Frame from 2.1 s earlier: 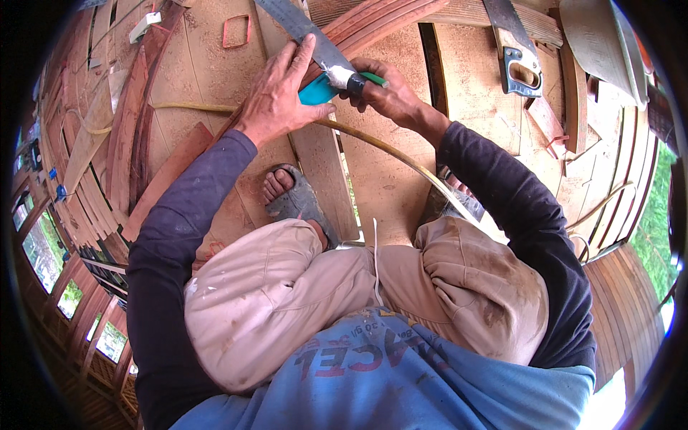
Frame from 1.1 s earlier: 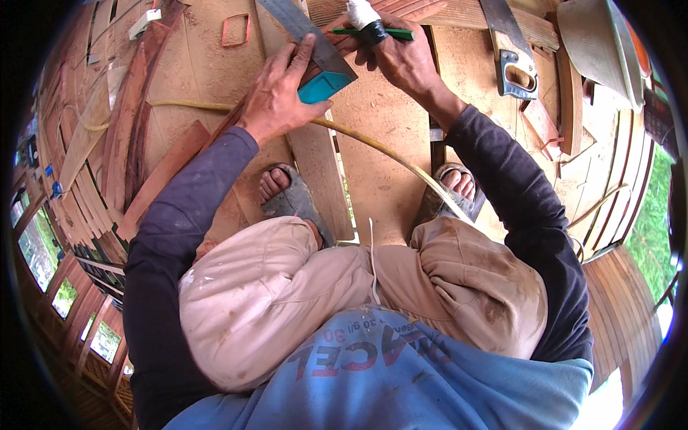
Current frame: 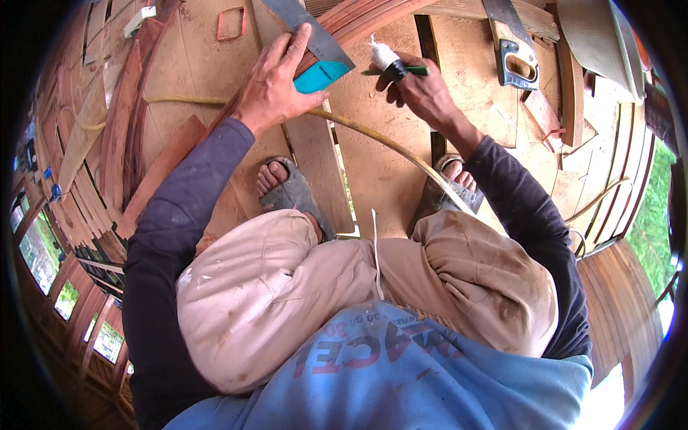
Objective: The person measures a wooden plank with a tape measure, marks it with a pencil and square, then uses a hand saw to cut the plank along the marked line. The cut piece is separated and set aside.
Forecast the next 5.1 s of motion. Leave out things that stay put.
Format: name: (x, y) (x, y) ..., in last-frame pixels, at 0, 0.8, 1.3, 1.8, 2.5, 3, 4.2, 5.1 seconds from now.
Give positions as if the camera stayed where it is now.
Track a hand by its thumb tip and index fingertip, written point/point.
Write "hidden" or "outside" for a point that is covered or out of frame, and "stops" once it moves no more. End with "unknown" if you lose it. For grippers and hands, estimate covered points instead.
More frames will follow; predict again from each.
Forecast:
steel try square with teal handle: (308, 28) (350, 20) (309, 15) (298, 23) (299, 17) (300, 16) (353, 10) (327, 29)
green pencil: (396, 71) (397, 86) (368, 70) (354, 60) (352, 52) (355, 51) (410, 78) (389, 86)
bundle of reddish wooden planks: (308, 52) (294, 65) (273, 45) (279, 51) (297, 38) (297, 39) (310, 55) (301, 54)
left hand: (319, 89)/(308, 23) (286, 105)/(276, 77) (274, 76)/(245, 49) (277, 84)/(255, 47) (320, 87)/(294, 15) (316, 80)/(298, 13) (293, 75)/(295, 52) (302, 84)/(284, 47)
right hand: (383, 75)/(370, 69) (379, 88)/(366, 90) (354, 77)/(343, 79) (343, 69)/(329, 72) (335, 60)/(326, 68) (335, 56)/(326, 67) (395, 78)/(375, 80) (372, 91)/(355, 84)

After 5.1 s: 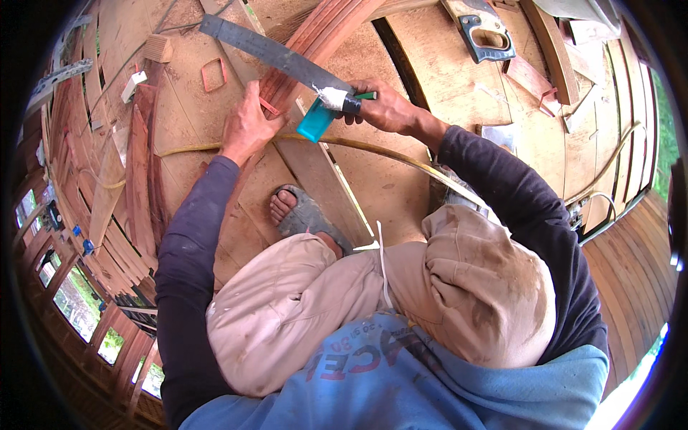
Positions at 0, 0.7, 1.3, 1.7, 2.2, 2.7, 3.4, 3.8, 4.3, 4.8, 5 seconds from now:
steel try square with teal handle: (288, 62) (288, 57) (277, 42) (284, 43) (284, 42) (283, 46) (286, 44) (282, 44) (284, 43) (285, 47) (280, 42)
green pencil: (361, 97) (355, 89) (351, 85) (355, 88) (361, 93) (360, 96) (363, 96) (360, 93) (359, 92) (364, 93) (376, 74)
bundle of reddish wooden planks: (279, 88) (283, 88) (296, 71) (295, 64) (307, 63) (311, 63) (310, 63) (309, 62) stops
left hand: (287, 115)/(263, 86) (270, 99)/(273, 85) (315, 118)/(280, 50) (314, 119)/(282, 47) (318, 124)/(287, 55) (317, 120)/(286, 56) (317, 120)/(289, 55) (317, 118)/(287, 54) (318, 118)/(287, 53) (317, 111)/(285, 50) (317, 112)/(284, 50)
right hand: (344, 107)/(331, 104) (338, 96)/(330, 102) (333, 89)/(329, 97) (334, 93)/(330, 99) (340, 100)/(332, 100) (339, 104)/(331, 101) (342, 105)/(334, 104) (339, 101)/(330, 100) (338, 99)/(330, 100) (346, 97)/(339, 96) (375, 68)/(362, 76)

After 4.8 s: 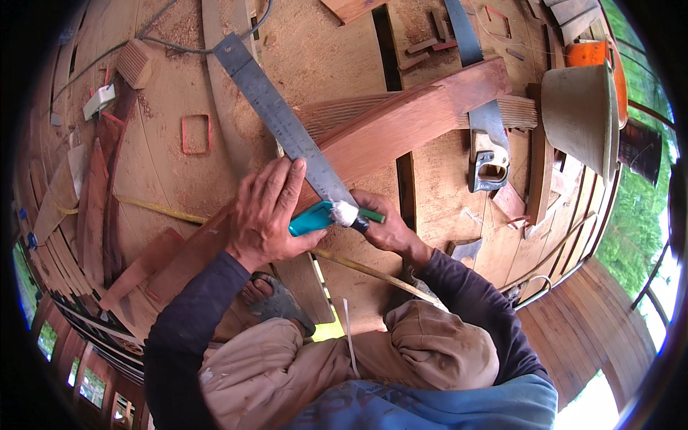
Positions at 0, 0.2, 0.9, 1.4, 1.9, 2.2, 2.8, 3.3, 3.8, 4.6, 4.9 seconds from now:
steel try square with teal handle: (292, 134) (292, 135) (295, 137) (295, 136) (299, 138) (298, 134) (655, 155) (607, 90) (595, 82) (599, 89) (599, 89)
green pencil: (365, 213) (388, 207) (376, 181) (376, 188) (398, 203) (357, 198) (625, 196) hidden hidden hidden hidden
bundle of reddish wooden planks: (323, 168) (321, 167) (311, 172) (311, 171) (312, 176) (319, 165) (319, 138) (303, 178) (267, 143) (291, 115) (289, 122)
left hand: (317, 227)/(302, 159) (315, 226)/(300, 159) (314, 220)/(301, 156) (312, 219)/(300, 155) (316, 219)/(302, 155) (312, 218)/(300, 149) (290, 199)/(269, 154) (297, 213)/(270, 174) (272, 167)/(243, 141) (299, 144)/(266, 104) (294, 148)/(262, 112)
right hand: (347, 215)/(337, 205) (391, 205)/(370, 201) (365, 193)/(354, 162) (369, 197)/(353, 171) (386, 207)/(378, 198) (342, 208)/(329, 190) (627, 181)/(628, 177) (607, 135)/(609, 134) (596, 132)/(596, 126) (457, 172)/(476, 164) (458, 171)/(474, 167)

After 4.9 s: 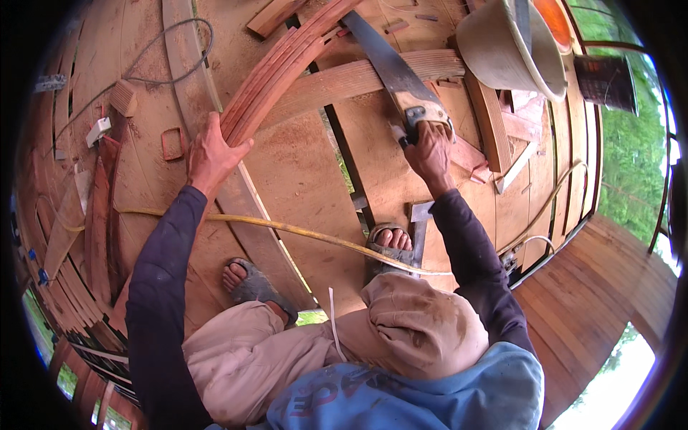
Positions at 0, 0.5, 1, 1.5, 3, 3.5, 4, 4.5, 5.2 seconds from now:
bundle of reddish wooden planks: (239, 120) (236, 136) (232, 142) (231, 142) (265, 85) (237, 129) (228, 133) stops
hand saw: (399, 77) (462, 171) (390, 25) (351, 61) (447, 261) (278, 159) (280, 154) (276, 163) (276, 167)
left hand: (245, 140)/(218, 117) (252, 143)/(222, 116) (252, 141)/(229, 122) (253, 139)/(229, 120) (259, 124)/(240, 96) (244, 105)/(239, 114) (233, 101)/(230, 118) (225, 105)/(222, 122) (231, 102)/(227, 115)
right hand: (400, 135)/(416, 129) (451, 194)/(462, 188) (429, 137)/(429, 126) (405, 143)/(411, 140) (443, 356)/(468, 293) (347, 236)/(359, 215) (352, 222)/(350, 200) (344, 224)/(347, 204) (350, 226)/(361, 212)

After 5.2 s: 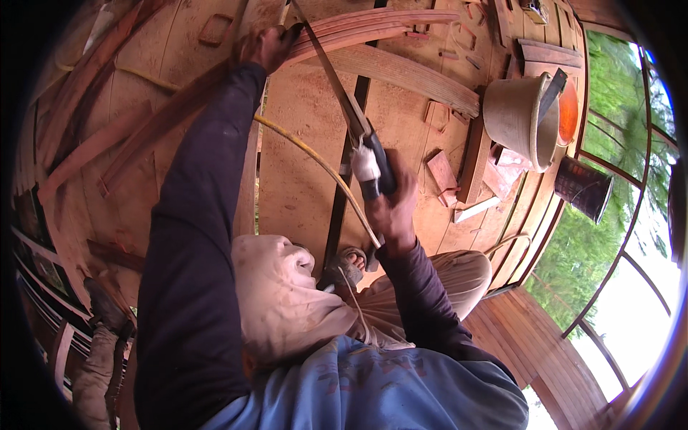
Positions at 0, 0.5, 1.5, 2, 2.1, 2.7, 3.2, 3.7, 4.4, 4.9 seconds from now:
hand saw: (339, 88) (334, 79) (337, 70) (333, 65) (341, 91) (357, 122) (360, 133) (327, 60) (340, 92) (341, 99)
left hand: (302, 26)/(282, 35) (305, 28)/(285, 36) (305, 29)/(284, 38) (300, 29)/(283, 39) (300, 30)/(283, 41) (295, 35)/(277, 38) (295, 32)/(276, 38) (297, 51)/(286, 30) (293, 58)/(285, 30) (290, 59)/(280, 38)
right hand: (363, 168)/(373, 163) (356, 153)/(371, 148) (354, 131)/(368, 135) (355, 128)/(366, 131) (361, 155)/(373, 156) (378, 200)/(385, 182) (383, 211)/(388, 194) (345, 122)/(356, 125) (357, 162)/(364, 151) (360, 160)/(369, 156)

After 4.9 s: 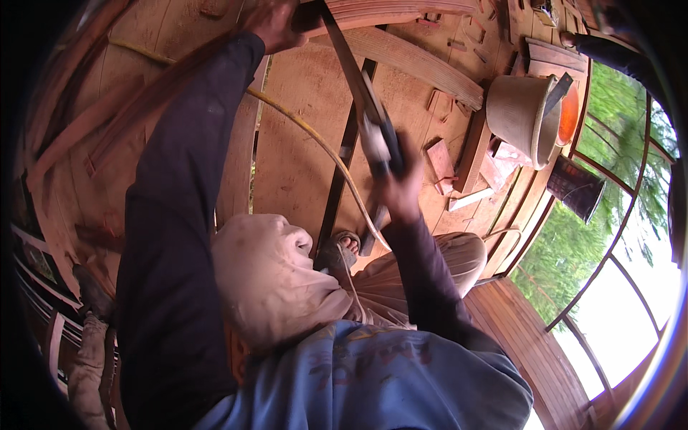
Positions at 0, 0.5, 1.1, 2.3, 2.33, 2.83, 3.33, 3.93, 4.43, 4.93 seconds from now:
hand saw: (355, 81) (357, 88) (371, 129) (349, 35) (349, 46) (350, 44) (347, 41) (363, 103) (361, 97) (364, 103)
right hand: (370, 145)/(378, 142) (374, 158)/(380, 151) (385, 209)/(391, 188) (357, 96)/(369, 84) (358, 112)/(369, 100) (355, 112)/(364, 100) (358, 113)/(367, 99) (379, 174)/(383, 159) (376, 167)/(381, 152) (380, 171)/(385, 160)

